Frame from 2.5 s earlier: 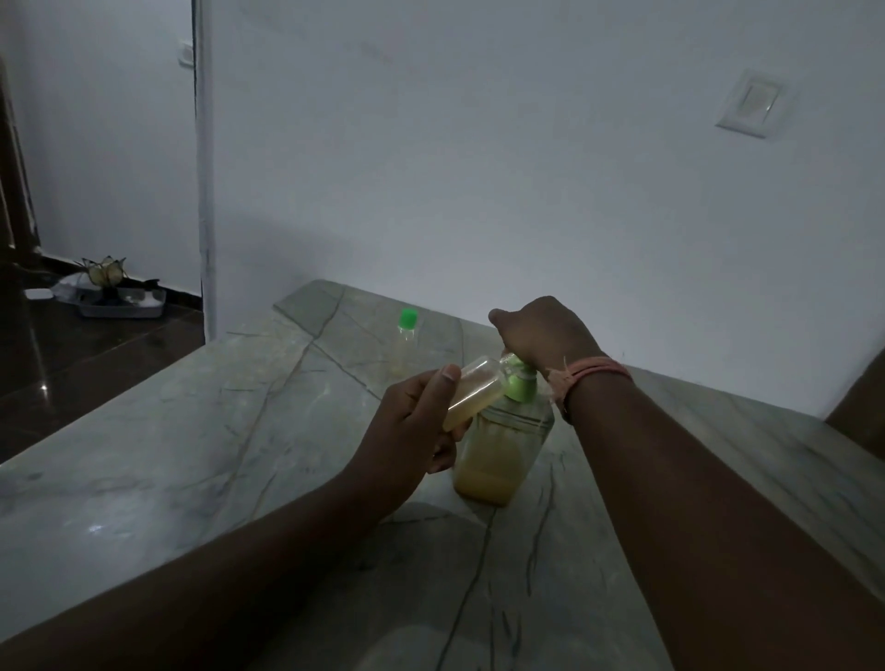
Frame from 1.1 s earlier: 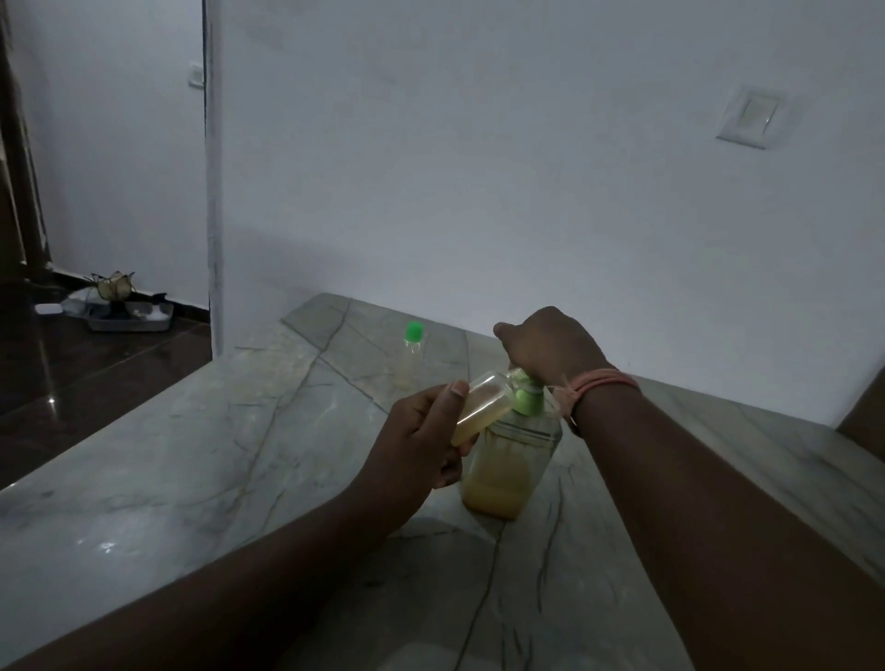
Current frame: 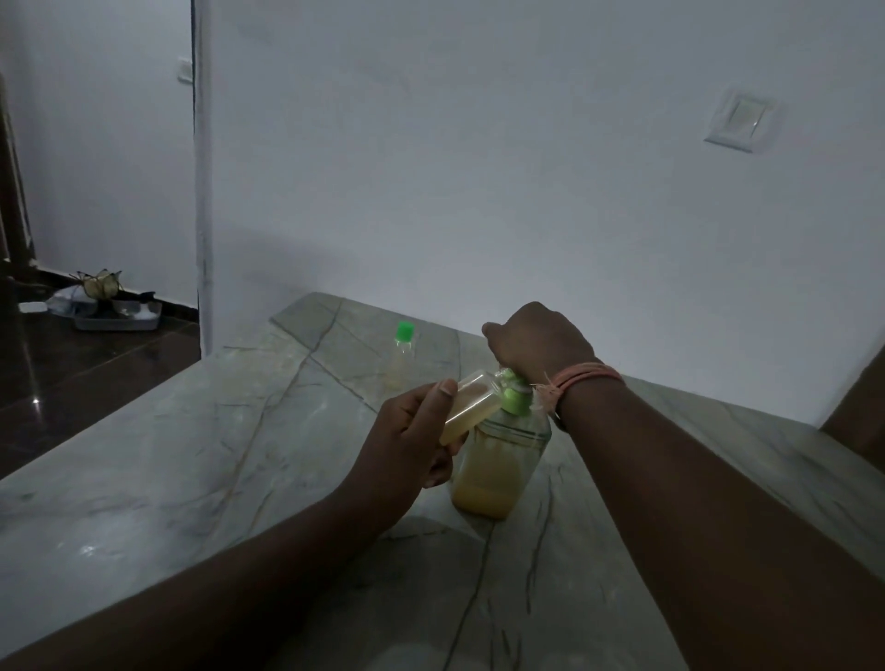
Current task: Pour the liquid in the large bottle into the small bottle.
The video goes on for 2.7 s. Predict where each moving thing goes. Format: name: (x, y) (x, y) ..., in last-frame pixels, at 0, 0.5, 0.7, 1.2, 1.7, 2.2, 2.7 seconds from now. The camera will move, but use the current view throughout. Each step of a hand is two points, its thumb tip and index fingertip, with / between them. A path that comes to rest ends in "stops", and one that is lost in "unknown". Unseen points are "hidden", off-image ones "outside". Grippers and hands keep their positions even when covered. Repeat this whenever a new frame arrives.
right hand: (496, 329)/(508, 348) (489, 332)/(503, 350) (492, 327)/(502, 349) (491, 337)/(498, 356) (497, 300)/(499, 334) (490, 317)/(496, 345) (498, 318)/(494, 350)

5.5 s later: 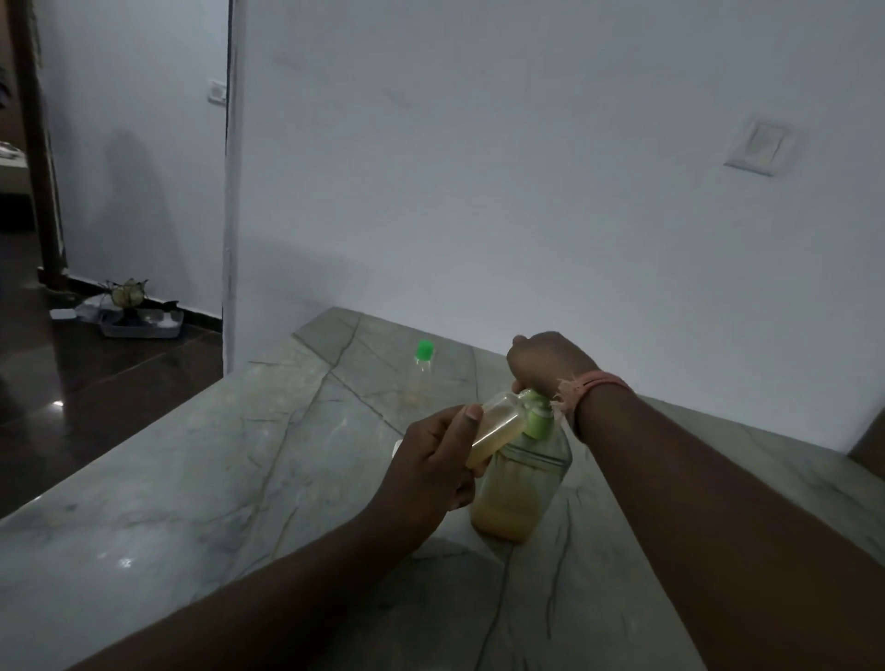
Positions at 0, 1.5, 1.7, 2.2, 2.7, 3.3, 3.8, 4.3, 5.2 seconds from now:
left hand: (473, 412)/(496, 432) (515, 437)/(511, 391) (522, 442)/(514, 390) (514, 436)/(506, 392) (513, 438)/(503, 394) stops
right hand: (527, 358)/(518, 378) (532, 331)/(514, 342) (538, 351)/(532, 366) (532, 351)/(528, 351) (532, 360)/(526, 355) (524, 358)/(516, 334) (522, 338)/(507, 349) (518, 349)/(505, 349) (524, 355)/(514, 356)

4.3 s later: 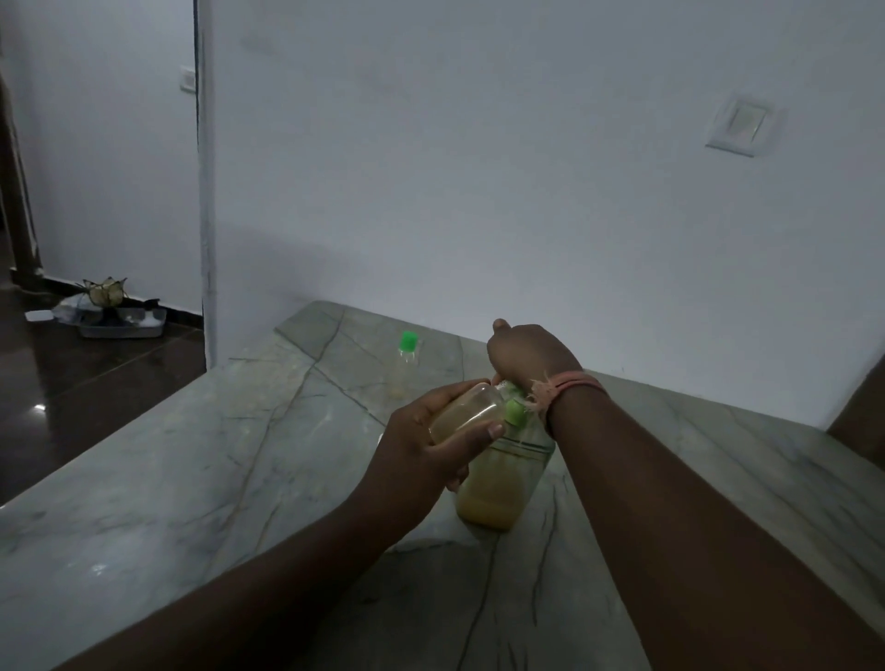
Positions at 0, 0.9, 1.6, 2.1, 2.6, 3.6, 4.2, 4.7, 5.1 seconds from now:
right hand: (500, 337)/(489, 338) (507, 343)/(497, 344) (498, 324)/(486, 339) (495, 311)/(487, 374) (495, 323)/(487, 363) (505, 326)/(490, 335) (501, 329)/(489, 336) stops

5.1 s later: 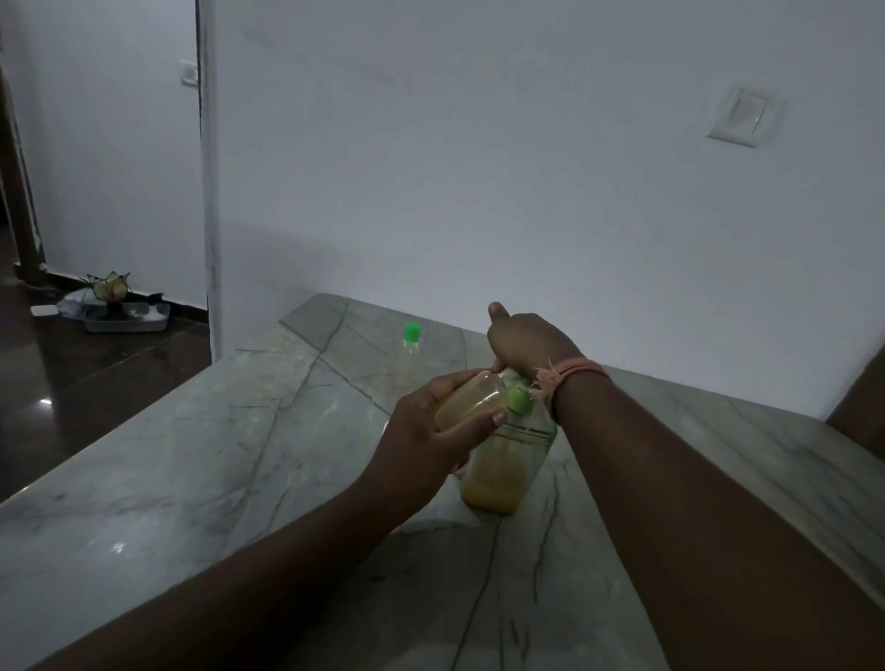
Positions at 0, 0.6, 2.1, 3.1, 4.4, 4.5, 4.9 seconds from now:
right hand: (502, 320)/(490, 328) (501, 311)/(491, 325) (511, 307)/(502, 328) (511, 298)/(499, 366) (512, 306)/(503, 315) (510, 318)/(500, 320) (510, 321)/(502, 310)

